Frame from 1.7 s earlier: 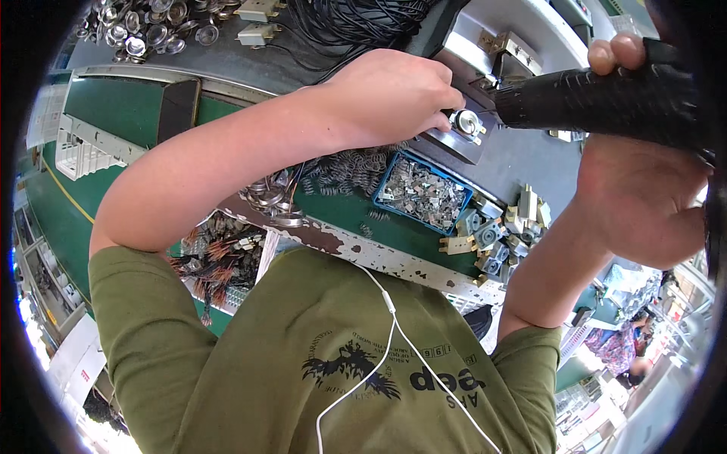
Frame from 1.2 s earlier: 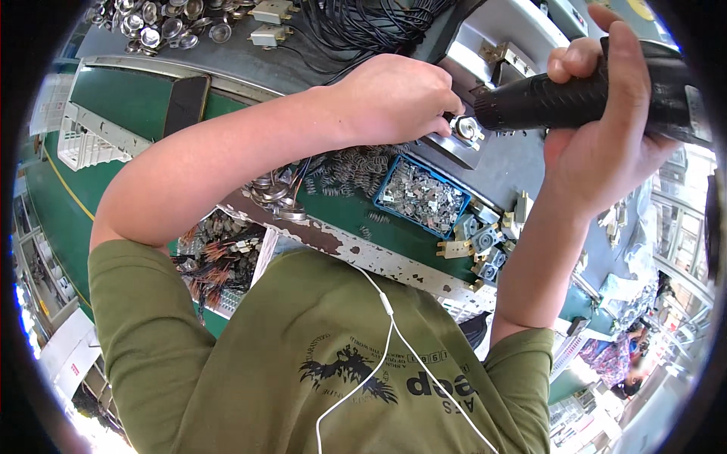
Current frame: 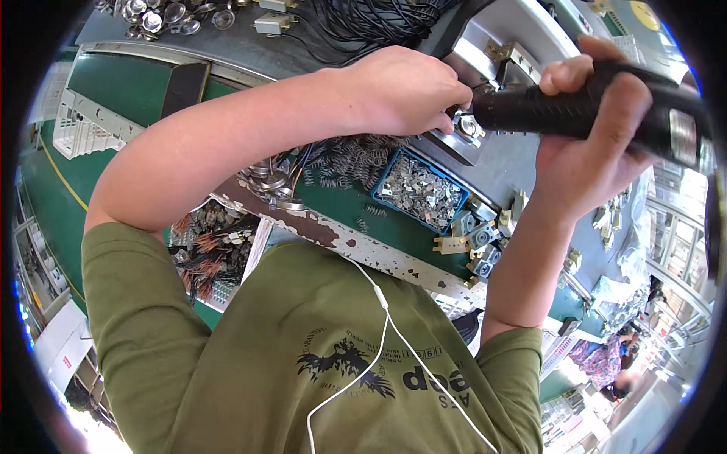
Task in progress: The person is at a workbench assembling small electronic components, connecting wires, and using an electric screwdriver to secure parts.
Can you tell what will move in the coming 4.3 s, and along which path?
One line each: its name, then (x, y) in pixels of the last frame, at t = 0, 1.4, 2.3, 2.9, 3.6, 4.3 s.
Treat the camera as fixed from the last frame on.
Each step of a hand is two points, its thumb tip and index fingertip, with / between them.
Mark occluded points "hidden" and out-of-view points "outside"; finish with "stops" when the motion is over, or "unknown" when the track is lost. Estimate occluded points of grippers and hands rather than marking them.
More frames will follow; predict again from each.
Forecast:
black electric screwdriver: (591, 110) (643, 151) (617, 102) stops
thermostat assembly with metal disc and wire: (468, 126) (474, 141) hidden hidden hidden hidden
grey thermostat housing with brass terminals: hidden hidden (548, 137) (523, 186) (489, 133) (465, 126)
left hand: (441, 130)/(443, 109) (447, 142)/(465, 128) outside (410, 79)/(418, 70) (427, 60)/(428, 46) (300, 112)/(303, 114)
right hand: (646, 109)/(588, 41) (692, 136)/(684, 100) (543, 151)/(552, 130) (529, 207)/(543, 153) (488, 149)/(505, 125) (394, 158)/(365, 132)

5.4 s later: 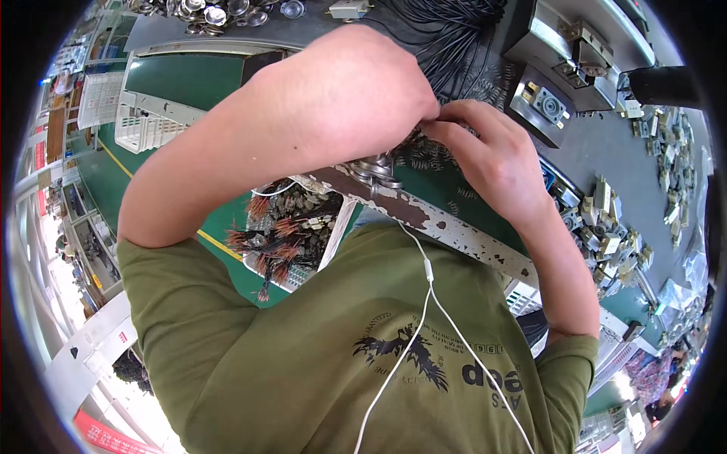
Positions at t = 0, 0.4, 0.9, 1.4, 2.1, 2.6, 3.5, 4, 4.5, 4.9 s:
grey thermostat housing with brass terminals: (549, 107) (549, 107) (549, 107) (549, 107) (549, 107) (549, 107) (551, 110) (564, 117) hidden hidden
metal sensor disc with black wire: hidden (410, 112) (410, 157) (547, 190) (553, 173) (544, 184) (524, 206) (597, 168) (586, 144) (577, 138)
left hand: (390, 110)/(392, 111) (386, 95)/(386, 93) (405, 93)/(413, 98) (465, 59)/(469, 43) (538, 91)/(543, 79) (532, 84)/(542, 72) (541, 111)/(549, 98) (537, 116)/(554, 108) (551, 98)/(554, 88) (546, 99)/(542, 85)
right hand: (452, 146)/(435, 129) (452, 138)/(438, 126) (502, 131)/(531, 88) (564, 149)/(567, 88) (546, 179)/(538, 137) (547, 128)/(549, 108) (519, 185)/(508, 159) (573, 164)/(587, 137) (593, 148)/(563, 113) (585, 142)/(554, 108)

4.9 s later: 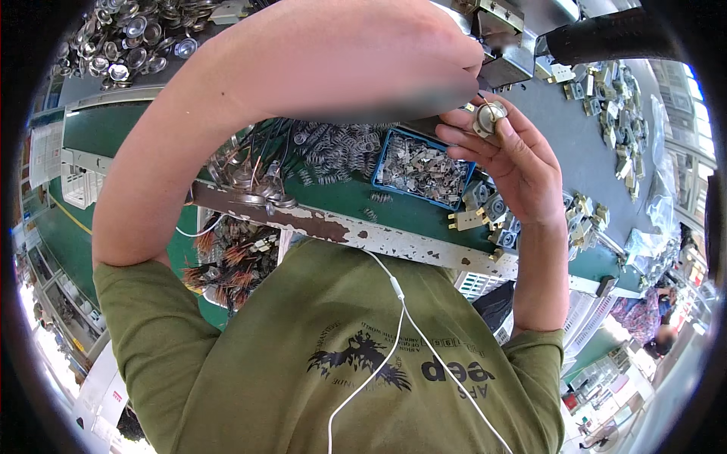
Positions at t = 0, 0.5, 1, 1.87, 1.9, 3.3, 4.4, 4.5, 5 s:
black electric screwdriver: (613, 36) (613, 36) (613, 36) (613, 36) (613, 36) (628, 71) (619, 40) (628, 61) (620, 81)
metal sensor disc with black wire: (490, 118) (490, 121) (548, 112) (461, 135) (462, 138) (455, 91) stops
left hand: (438, 86)/(434, 72) (427, 101)/(427, 86) (456, 114)/(458, 110) (430, 140)/(427, 107) (429, 143)/(431, 112) (438, 100)/(432, 79) (438, 103)/(435, 80) stops
right hand: (503, 120)/(465, 90) (499, 121)/(469, 92) (570, 126)/(544, 86) (468, 149)/(461, 112) (474, 147)/(470, 108) unknown

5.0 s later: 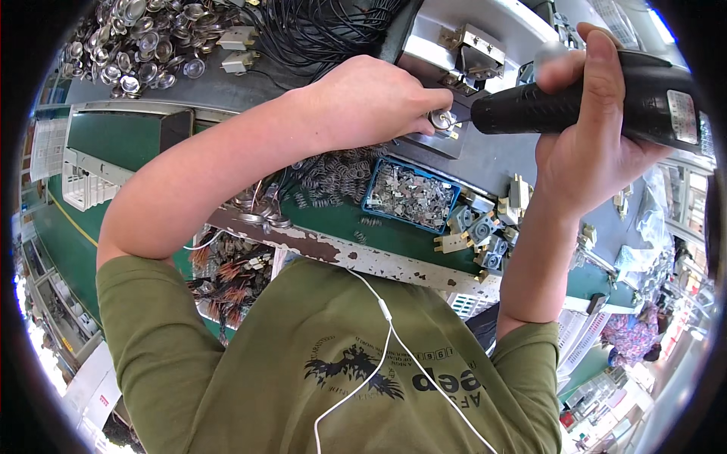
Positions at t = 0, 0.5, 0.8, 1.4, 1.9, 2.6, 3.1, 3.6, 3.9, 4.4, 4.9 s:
black electric screwdriver: (591, 104) (565, 93) (556, 93) (575, 116) (616, 90) (610, 50) (584, 20) (576, 42) (592, 98) (569, 71) (525, 52)
left hand: (424, 130)/(427, 107) (426, 126)/(429, 105) (423, 123)/(424, 102) (400, 186)/(397, 185) (409, 201)/(417, 197) (408, 193)/(420, 189) (417, 120)/(418, 113) (416, 125)/(414, 115) (413, 129)/(414, 119) (409, 126)/(414, 119) (413, 122)/(416, 97)
right hand: (593, 40)/(610, 38) (562, 49)/(568, 44) (562, 55)/(567, 52) (630, 121)/(630, 116) (653, 51)/(651, 49) unknown

